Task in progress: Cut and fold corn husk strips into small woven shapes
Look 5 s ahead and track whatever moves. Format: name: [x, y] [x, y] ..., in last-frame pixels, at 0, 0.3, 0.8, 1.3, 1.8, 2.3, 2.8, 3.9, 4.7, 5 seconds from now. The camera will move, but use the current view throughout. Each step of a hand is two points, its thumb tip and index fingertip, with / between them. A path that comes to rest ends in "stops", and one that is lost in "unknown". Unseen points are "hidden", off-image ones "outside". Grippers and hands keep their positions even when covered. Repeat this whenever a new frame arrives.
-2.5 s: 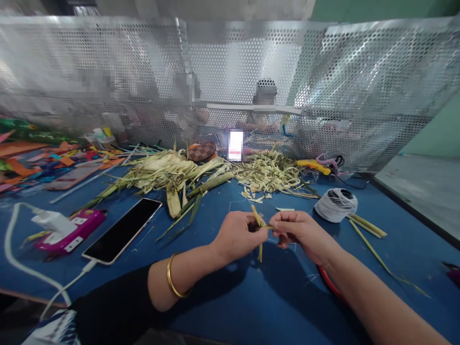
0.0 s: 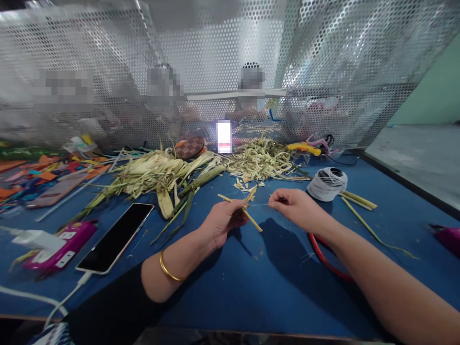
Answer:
small woven corn husk shape: [244, 206] [238, 201] [251, 215] [247, 210] [253, 224] [259, 232] [248, 208] [245, 205] [247, 208] [244, 207]
left hand: [247, 203]/[248, 207] [239, 197]/[239, 199] [255, 213]/[257, 215] [250, 209]/[251, 212] [261, 223]/[260, 226] [272, 233]/[268, 236] [256, 202]/[254, 206] [251, 200]/[249, 203] stops
right hand: [269, 203]/[273, 210] [278, 196]/[277, 200] [259, 209]/[264, 219] [262, 207]/[264, 214] [260, 210]/[258, 219] [257, 221]/[268, 223] [260, 215]/[262, 223] [258, 219]/[267, 224] [249, 219]/[246, 217] [258, 210]/[261, 218]

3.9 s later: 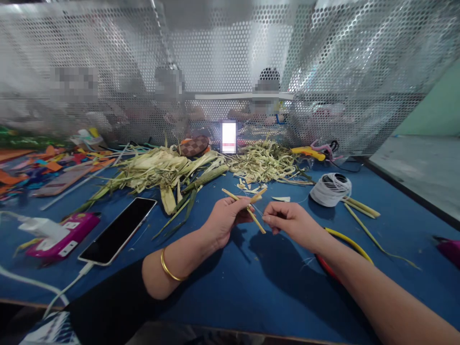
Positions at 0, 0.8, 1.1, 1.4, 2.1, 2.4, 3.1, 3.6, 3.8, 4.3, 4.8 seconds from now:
small woven corn husk shape: [249, 205] [251, 209] [247, 207] [247, 206] [260, 231] [264, 231] [263, 236] [268, 229] [260, 213] [245, 195] [250, 203]
thin white thread: [259, 213] [258, 210] [257, 210] [259, 213] hidden hidden [272, 225] [265, 218] [263, 215] [256, 208] [261, 204]
left hand: [255, 201]/[253, 203] [256, 204]/[255, 209] [255, 201]/[253, 206] [253, 199]/[250, 203] [268, 235]/[269, 238] [275, 235]/[270, 232] [270, 240]/[269, 241] [277, 236]/[272, 231] [268, 215]/[267, 209] [249, 200]/[249, 198] [254, 205]/[255, 203]
right hand: [261, 219]/[270, 225] [253, 219]/[249, 217] [261, 211]/[264, 219] [262, 218]/[265, 227] [261, 214]/[260, 217] [264, 210]/[266, 217] [272, 214]/[276, 217] [263, 210]/[267, 209] [261, 217]/[257, 219] [269, 211]/[261, 219] [264, 205]/[263, 206]

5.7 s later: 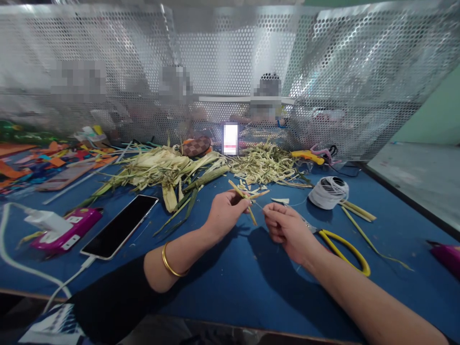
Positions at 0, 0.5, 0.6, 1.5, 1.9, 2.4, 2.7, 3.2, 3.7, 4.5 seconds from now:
small woven corn husk shape: [248, 199] [253, 215] [257, 221] [249, 203] [253, 213] [263, 218] [258, 209] [252, 214] [265, 224] [252, 208]
left hand: [250, 202]/[251, 201] [258, 221]/[257, 216] [265, 230]/[262, 225] [254, 204]/[253, 204] [259, 220]/[263, 220] [271, 223]/[268, 212] [261, 210]/[263, 205] [258, 221]/[261, 220] [275, 231]/[269, 218] [254, 213]/[257, 209]
right hand: [260, 209]/[268, 217] [264, 223]/[258, 230] [266, 218]/[264, 224] [264, 216]/[263, 225] [261, 221]/[262, 234] [275, 197]/[279, 206] [266, 204]/[267, 208] [262, 218]/[258, 225] [264, 211]/[272, 220] [260, 223]/[261, 234]

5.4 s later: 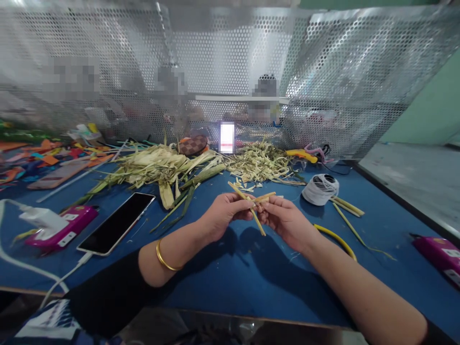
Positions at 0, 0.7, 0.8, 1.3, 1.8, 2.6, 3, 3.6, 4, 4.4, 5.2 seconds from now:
small woven corn husk shape: [254, 204] [247, 202] [248, 207] [259, 238] [251, 234] [247, 240] stops
left hand: [257, 206]/[257, 203] [252, 206]/[253, 204] [252, 211]/[255, 211] [258, 241]/[251, 230] [241, 223]/[242, 226] [251, 219]/[246, 225] [257, 221]/[249, 230] [256, 231]/[254, 233] [255, 227]/[251, 230] [254, 225]/[251, 228] [255, 227]/[250, 223]
right hand: [259, 204]/[260, 207] [256, 213]/[255, 222] [258, 209]/[257, 219] [257, 218]/[260, 221] [259, 223]/[260, 227] [254, 227]/[258, 234] [254, 226]/[260, 234] [252, 212]/[251, 215] [254, 231]/[251, 227] [256, 227]/[253, 223] [255, 233]/[257, 236]

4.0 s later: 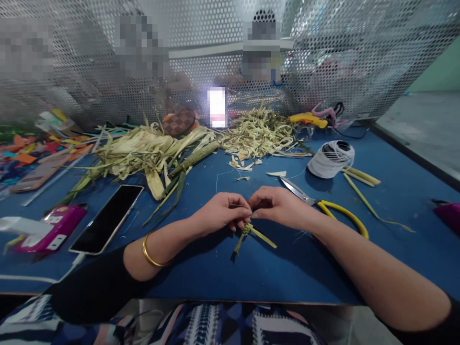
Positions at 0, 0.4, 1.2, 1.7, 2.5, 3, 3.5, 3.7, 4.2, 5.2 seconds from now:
small woven corn husk shape: [247, 229] [248, 229] [247, 226] [249, 225] [243, 221] [244, 218] [243, 207] [237, 206] [235, 209] [247, 221]
thin white thread: [250, 213] [251, 211] [250, 211] [249, 208] [247, 206] [246, 205] [250, 204] [246, 205] [242, 208] [249, 207]
left hand: [253, 212]/[249, 216] [252, 211]/[248, 213] [253, 213]/[248, 209] [248, 212]/[247, 211] [244, 205]/[242, 206] [244, 203]/[246, 206] [237, 193]/[233, 199] [235, 191]/[232, 197] [236, 193]/[233, 198] [247, 204]/[244, 212]
right hand: [252, 216]/[249, 212] [255, 211]/[251, 207] [254, 218]/[256, 221] [258, 206]/[242, 192] [251, 207]/[246, 206] [249, 207]/[250, 209] [256, 201]/[254, 210] [252, 204]/[253, 211] [251, 217]/[251, 227] [257, 210]/[258, 218]

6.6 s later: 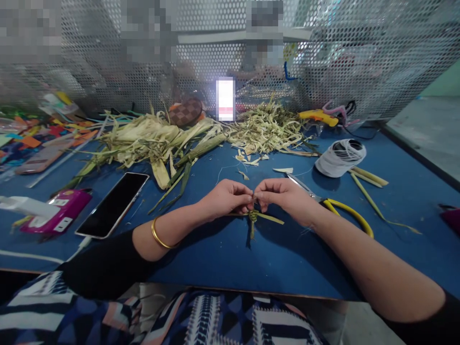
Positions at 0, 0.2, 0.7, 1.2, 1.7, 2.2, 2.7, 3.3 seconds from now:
small woven corn husk shape: [253, 217] [255, 218] [256, 215] [255, 212] [254, 210] [250, 206] [253, 203] [253, 203]
thin white thread: [254, 199] [254, 197] [257, 200] [257, 201] [254, 198] [253, 193] stops
left hand: [253, 200]/[255, 205] [256, 205]/[258, 207] [259, 200]/[255, 202] [258, 200]/[256, 200] [250, 201]/[253, 202] [249, 192]/[250, 194] [249, 189]/[250, 193] [252, 189]/[251, 192]
right hand: [254, 195]/[256, 200] [254, 191]/[256, 197] [256, 199]/[261, 204] [257, 204]/[265, 210] [259, 197]/[246, 190] [260, 196]/[248, 191] [264, 191]/[263, 198] [256, 192]/[248, 191]

